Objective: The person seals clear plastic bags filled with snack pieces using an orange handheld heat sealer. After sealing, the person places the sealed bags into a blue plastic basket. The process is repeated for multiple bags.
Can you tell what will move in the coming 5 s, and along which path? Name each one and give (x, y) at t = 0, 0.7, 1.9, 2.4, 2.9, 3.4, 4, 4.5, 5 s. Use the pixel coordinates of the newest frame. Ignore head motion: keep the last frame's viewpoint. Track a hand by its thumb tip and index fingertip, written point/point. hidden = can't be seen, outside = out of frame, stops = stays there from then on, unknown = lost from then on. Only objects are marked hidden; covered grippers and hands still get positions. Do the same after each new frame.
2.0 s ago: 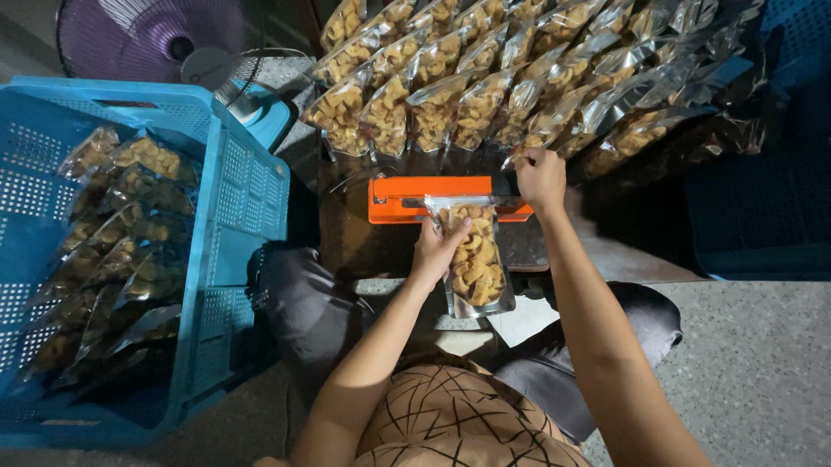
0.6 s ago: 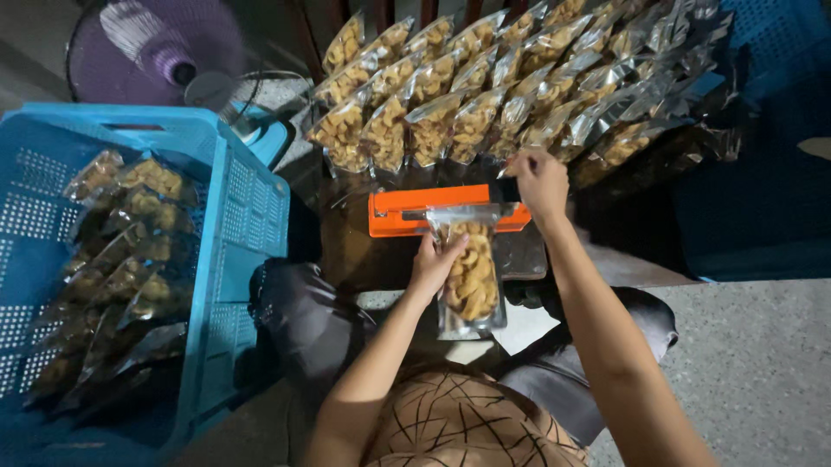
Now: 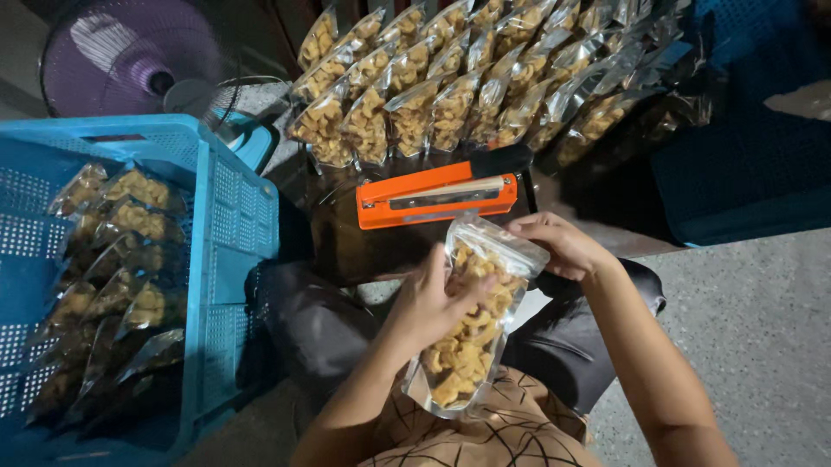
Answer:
clear bag of snack pieces: (470, 318) (469, 325) (475, 332) (475, 334) (477, 330) (480, 326) (482, 326) (479, 324) (399, 283)
left hand: (493, 278)/(458, 243) (492, 223)/(458, 234) (502, 242)/(472, 224) (508, 250)/(473, 232) (499, 245)/(470, 233) (500, 250)/(498, 237) (496, 246)/(491, 236) (483, 251)/(487, 243) (364, 254)/(370, 238)
right hand: (515, 227)/(504, 241) (509, 233)/(494, 237) (521, 245)/(524, 257) (524, 250)/(533, 263) (528, 250)/(512, 239) (518, 240)/(509, 234) (519, 239)/(509, 238) (511, 244)/(504, 242) (399, 235)/(388, 217)

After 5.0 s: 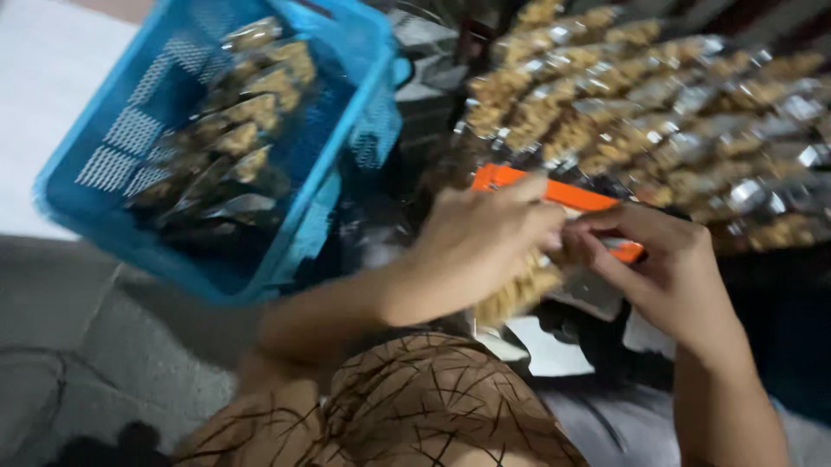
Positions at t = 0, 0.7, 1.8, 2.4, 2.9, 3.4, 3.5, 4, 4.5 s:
orange heat sealer: (565, 204) (565, 204) (565, 204) (565, 204) (565, 204) (569, 204) (562, 204) (541, 204) (540, 206)
clear bag of snack pieces: (522, 279) (299, 125) (285, 127) stops
clear bag of snack pieces: hidden hidden hidden outside outside (598, 294) (579, 276) (581, 256) (581, 255)
left hand: (535, 239)/(551, 228) (265, 196)/(250, 186) (294, 212)/(295, 215) (638, 248)/(673, 243) (711, 296)/(728, 290) (595, 290)/(566, 264) (581, 267)/(551, 250) (584, 243)/(559, 228) (585, 244)/(556, 234)
right hand: (584, 241)/(581, 219) (304, 101)/(271, 102) (328, 120)/(315, 105) outside outside (713, 208)/(720, 202) (711, 193)/(714, 198) (676, 199)/(661, 203) (672, 201)/(657, 210)

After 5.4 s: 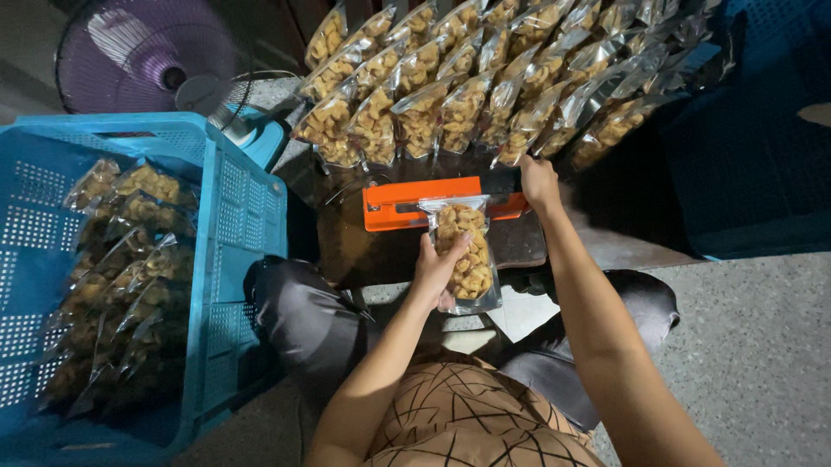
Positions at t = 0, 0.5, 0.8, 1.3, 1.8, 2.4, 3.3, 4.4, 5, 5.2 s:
clear bag of snack pieces: (464, 254) (464, 255) (464, 256) (466, 254) (466, 256) (466, 256) (467, 256) (467, 254) (463, 281) (452, 280)
left hand: (467, 237)/(446, 234) (467, 236)/(447, 233) (466, 236)/(447, 233) (468, 236)/(446, 236) (467, 237)/(450, 232) (467, 238)/(446, 233) (468, 239)/(445, 237) (465, 237)/(450, 232) (461, 273)/(444, 252) (448, 276)/(420, 254)
right hand: (526, 158)/(525, 166) (526, 157)/(525, 170) (526, 157)/(527, 169) (526, 156)/(523, 172) (521, 151)/(513, 163) (523, 158)/(523, 168) (524, 158)/(522, 172) (532, 193)/(527, 187) (540, 245)/(526, 246) (481, 284)/(462, 287)

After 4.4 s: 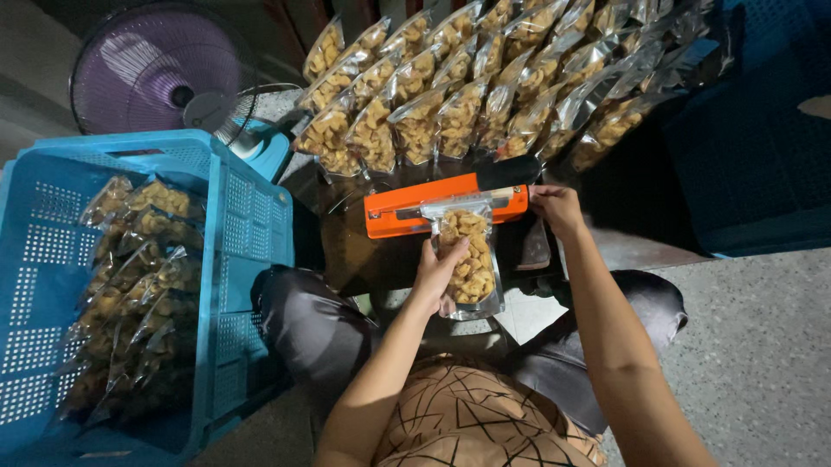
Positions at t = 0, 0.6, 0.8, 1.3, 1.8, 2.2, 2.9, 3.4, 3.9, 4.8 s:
clear bag of snack pieces: (467, 258) (464, 285) (455, 284) (182, 255) (77, 250) (129, 248) (120, 244) (146, 251) stops
clear bag of snack pieces: (610, 131) (610, 131) (610, 131) hidden hidden hidden (573, 145) (592, 153) (497, 292) (453, 267)
left hand: (465, 241)/(451, 236) (462, 277)/(446, 256) (449, 281)/(422, 259) (191, 308)/(109, 261) (76, 233)/(72, 227) (135, 234)/(140, 230) (156, 223)/(120, 222) (388, 246)/(384, 226) (500, 304)/(487, 268) (448, 260)/(449, 247)
right hand: (533, 195)/(529, 189) (543, 247)/(529, 248) (483, 288)/(465, 291) (247, 274)/(255, 221) (134, 226)/(104, 203) (234, 221)/(225, 192) (580, 186)/(585, 152) (629, 144)/(629, 133) (513, 204)/(513, 188) (514, 162)/(517, 171)

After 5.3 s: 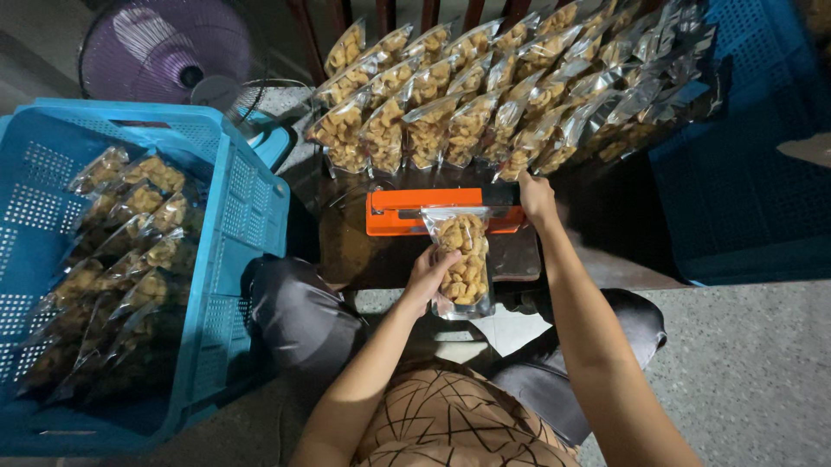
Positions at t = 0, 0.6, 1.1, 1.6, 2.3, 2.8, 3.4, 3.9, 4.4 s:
clear bag of snack pieces: (461, 262) (462, 262) (461, 261) (461, 260) (461, 262) (468, 284) (244, 177) (134, 174) (123, 184)
left hand: (457, 253)/(456, 245) (460, 254)/(453, 247) (458, 254)/(455, 245) (459, 253)/(453, 247) (458, 256)/(458, 247) (468, 290)/(454, 266) (207, 222)/(163, 171) (121, 190)/(89, 172) (149, 203)/(111, 180)
right hand: (525, 171)/(525, 185) (525, 170)/(526, 186) (525, 171)/(525, 188) (525, 171)/(525, 188) (523, 164)/(521, 167) (537, 203)/(539, 191) (260, 202)/(288, 169) (165, 181)/(156, 144) (168, 195)/(158, 172)

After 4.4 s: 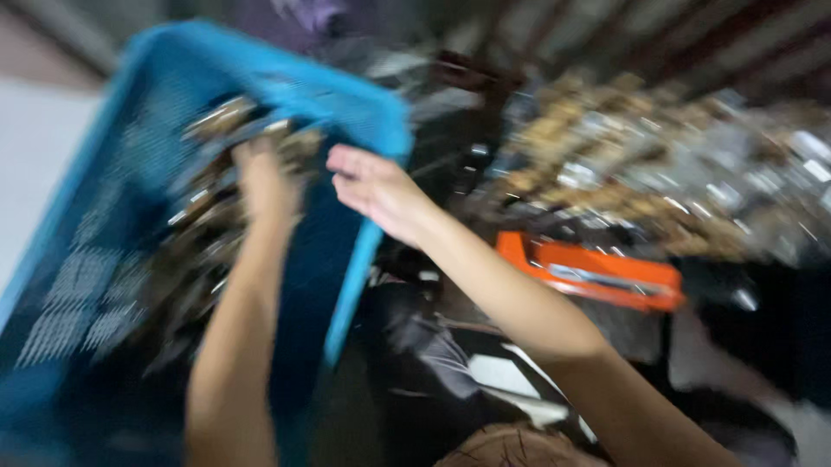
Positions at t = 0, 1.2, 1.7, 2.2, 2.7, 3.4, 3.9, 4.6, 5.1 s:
orange heat sealer: (591, 274) (591, 274) (591, 274) (571, 261) (562, 258) (568, 263) stops
clear bag of snack pieces: (286, 149) (360, 169) stops
clear bag of snack pieces: hidden outside (625, 367) (598, 330) stops
left hand: (300, 174)/(273, 140) (702, 387)/(709, 355) (653, 382)/(616, 357) (620, 339)/(590, 324) (618, 340)/(585, 323) (622, 340)/(592, 327) (620, 341)/(590, 325) (618, 341)/(586, 328) (611, 338)/(583, 326)
right hand: (347, 186)/(336, 154) outside (751, 305)/(762, 293) (694, 257)/(685, 256) (683, 257)/(668, 259) (695, 259)/(676, 263) (694, 258)/(676, 262) (696, 258)/(677, 264) (697, 254)/(687, 252)

